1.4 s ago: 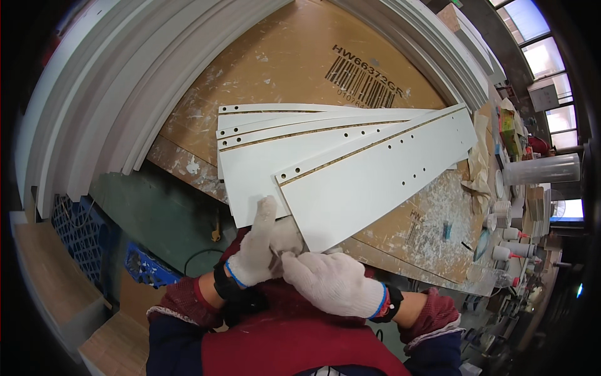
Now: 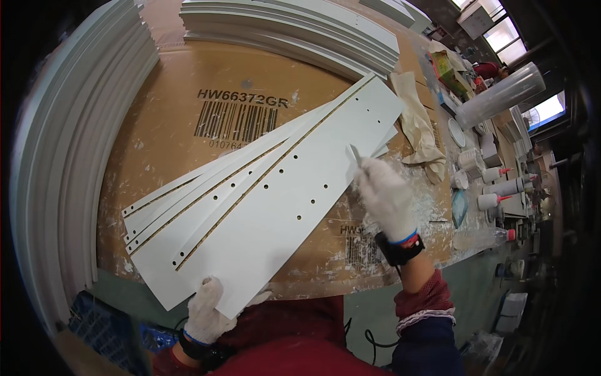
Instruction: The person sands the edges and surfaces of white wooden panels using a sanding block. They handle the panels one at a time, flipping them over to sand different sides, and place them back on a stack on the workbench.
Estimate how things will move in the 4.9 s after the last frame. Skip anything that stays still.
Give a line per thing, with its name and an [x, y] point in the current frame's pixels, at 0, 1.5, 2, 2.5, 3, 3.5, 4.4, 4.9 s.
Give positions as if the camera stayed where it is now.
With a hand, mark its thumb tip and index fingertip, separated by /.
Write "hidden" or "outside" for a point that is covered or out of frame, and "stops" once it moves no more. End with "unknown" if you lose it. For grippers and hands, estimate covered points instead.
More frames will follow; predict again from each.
white drilled wooden panel: [286, 202] [261, 227] [209, 268] [202, 280] [201, 283] [207, 288] [199, 288] [201, 276]
blue sanding block: hidden [330, 231] [100, 296] [98, 307] [96, 317] [95, 317] [103, 307] [81, 293]
left hand: [206, 277]/[240, 265] [235, 300]/[246, 310] [195, 319]/[216, 321] [195, 315]/[215, 319] [198, 314]/[217, 321] [196, 315]/[216, 321] [190, 319]/[213, 319] [190, 316]/[209, 317]
right hand: [353, 176]/[353, 168] [355, 224]/[349, 197] [145, 254]/[129, 241] [123, 280]/[106, 276] [124, 284]/[111, 277] [125, 287]/[112, 283] [144, 281]/[125, 273] [115, 264]/[95, 240]

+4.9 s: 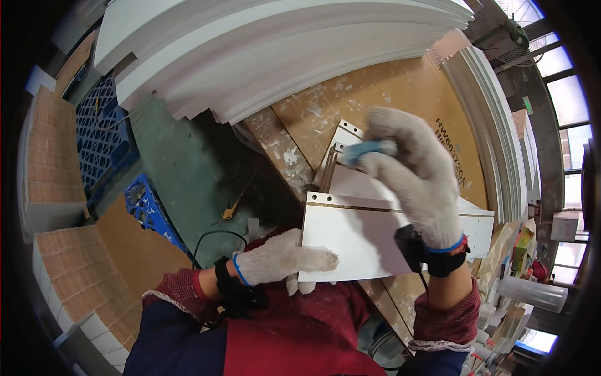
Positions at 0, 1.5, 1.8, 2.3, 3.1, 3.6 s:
white drilled wooden panel: [390, 240] [374, 219] [380, 222] [364, 224] [381, 225] [408, 224]
blue sanding block: [364, 151] [481, 260] [483, 262] [495, 215] [459, 277] [463, 280]
left hand: [337, 257]/[332, 266] [236, 216]/[230, 206] [251, 199]/[243, 218] [215, 221]/[209, 194] [232, 184]/[220, 150] [273, 195]/[300, 203]
right hand: [369, 165]/[372, 125] [480, 262]/[487, 256] [479, 266]/[488, 257] [495, 218]/[498, 210] [462, 283]/[475, 276] [446, 280]/[457, 270]

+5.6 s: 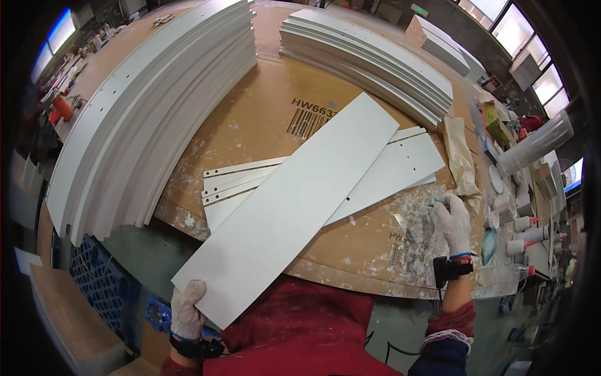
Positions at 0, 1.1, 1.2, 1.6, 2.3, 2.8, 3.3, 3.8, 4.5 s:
white drilled wooden panel: [296, 202] [303, 216] [306, 213] [326, 188] [311, 217] [302, 202] [246, 173] [142, 50] [69, 145]
metal scraper blade: [401, 222] [404, 234] [405, 224] [261, 227] [432, 124] [418, 188] [405, 213] [388, 211] [395, 217]
left hand: [200, 284]/[203, 276] [220, 305]/[220, 284] [222, 304]/[223, 282] [217, 306]/[218, 287] [184, 303]/[172, 284] [220, 289]/[218, 275] [163, 258]/[167, 252] [44, 220]/[52, 196] [34, 194]/[44, 204]
right hand: [438, 205]/[442, 201] [411, 242]/[413, 241] [412, 233]/[412, 229] [280, 231]/[285, 226] [436, 132]/[439, 133] [422, 200]/[420, 201] [409, 228]/[408, 230] [400, 224]/[399, 227] [400, 232]/[398, 233]

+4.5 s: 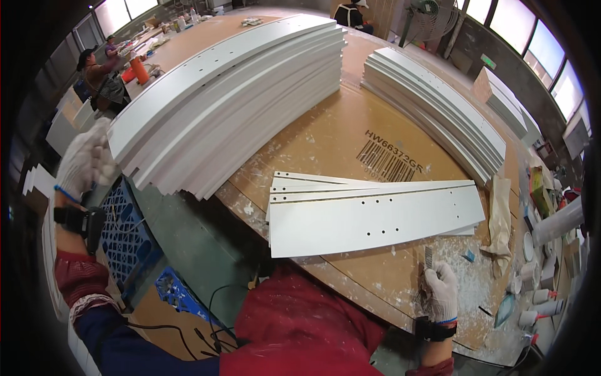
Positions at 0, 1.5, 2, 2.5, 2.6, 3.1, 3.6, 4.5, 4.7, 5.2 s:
white drilled wooden panel: [380, 218] [390, 212] [383, 221] [372, 239] [382, 241] [400, 234] [398, 233] [396, 234] [396, 231] [372, 210]
metal scraper blade: [429, 258] [407, 229] [419, 189] [462, 191] [469, 191] [261, 253] [287, 273] [333, 305] [369, 286] [306, 262]
left hand: [101, 127]/[108, 141] [245, 253]/[241, 240] [238, 247]/[238, 249] [281, 277]/[288, 275] [298, 287]/[308, 280] [318, 295]/[330, 275] [319, 291]/[326, 279] [310, 253]/[326, 238] [316, 257]/[329, 240] [255, 252]/[261, 246]
right hand: [430, 272]/[428, 273] [427, 237]/[426, 233] [435, 200]/[434, 197] [479, 201]/[481, 201] [469, 199]/[470, 198] [287, 263]/[283, 253] [296, 254]/[294, 245] [341, 320]/[336, 310] [379, 302]/[378, 291] [330, 280]/[324, 268]

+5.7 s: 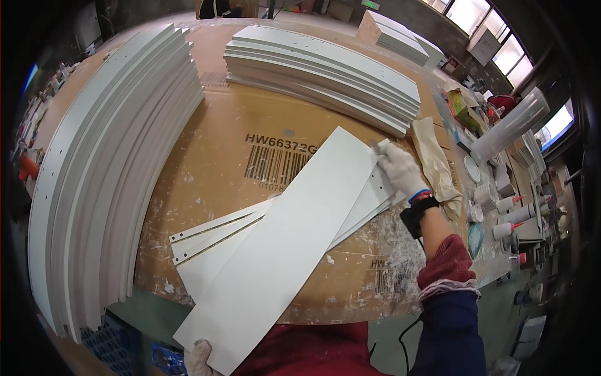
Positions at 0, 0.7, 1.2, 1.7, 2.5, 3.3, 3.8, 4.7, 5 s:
white drilled wooden panel: [286, 235] [288, 232] [280, 239] [273, 244] [287, 243] [284, 255] [275, 243] [285, 237] [291, 239]
metal scraper blade: [377, 149] [392, 138] [402, 132] [231, 270] [173, 320] [266, 271] [261, 339] [265, 331] outside
left hand: [204, 341]/[203, 324] [193, 336]/[199, 323] [186, 338]/[192, 324] [166, 332]/[196, 309] [240, 342]/[226, 316] [204, 336]/[225, 319] [215, 344]/[224, 319] [229, 338]/[232, 319] [240, 343]/[245, 326]
right hand: [382, 160]/[382, 157] [261, 291]/[249, 284] [405, 142]/[408, 139] [251, 284]/[259, 281] [202, 332]/[195, 326] [281, 287]/[276, 282] [279, 352]/[273, 346] [286, 344]/[277, 340] outside/[270, 375]

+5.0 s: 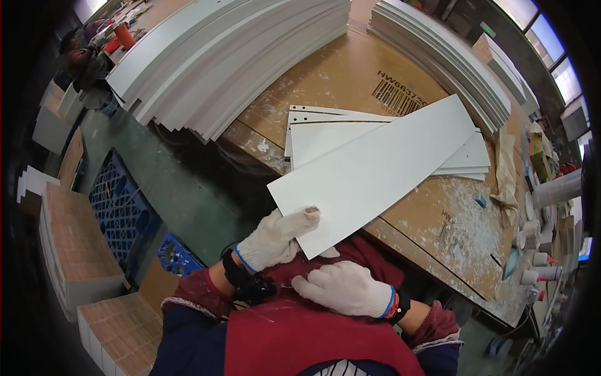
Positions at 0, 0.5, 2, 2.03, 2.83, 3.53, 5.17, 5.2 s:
white drilled wooden panel: [380, 167] [401, 187] [205, 5] [211, 4] outside stops
white drilled wooden panel: [333, 139] [333, 139] [333, 139] [333, 139] [412, 142] [403, 138] [366, 130] [363, 130]
metal scraper blade: [285, 287] hidden hidden hidden [430, 150] [459, 133] [400, 122] [400, 123]
left hand: [313, 218]/[322, 209] [312, 249]/[324, 222] [115, 102]/[131, 103] [128, 110]/[143, 112] [295, 178]/[279, 179] [278, 180]/[276, 173] [300, 189]/[299, 177] [299, 190]/[298, 178]
right hand: [317, 291]/[308, 279] [448, 206]/[443, 202] [279, 24]/[288, 44] [296, 40]/[303, 54] [424, 163]/[430, 149] [462, 139]/[464, 138] [389, 126]/[396, 127] [387, 129]/[394, 130]

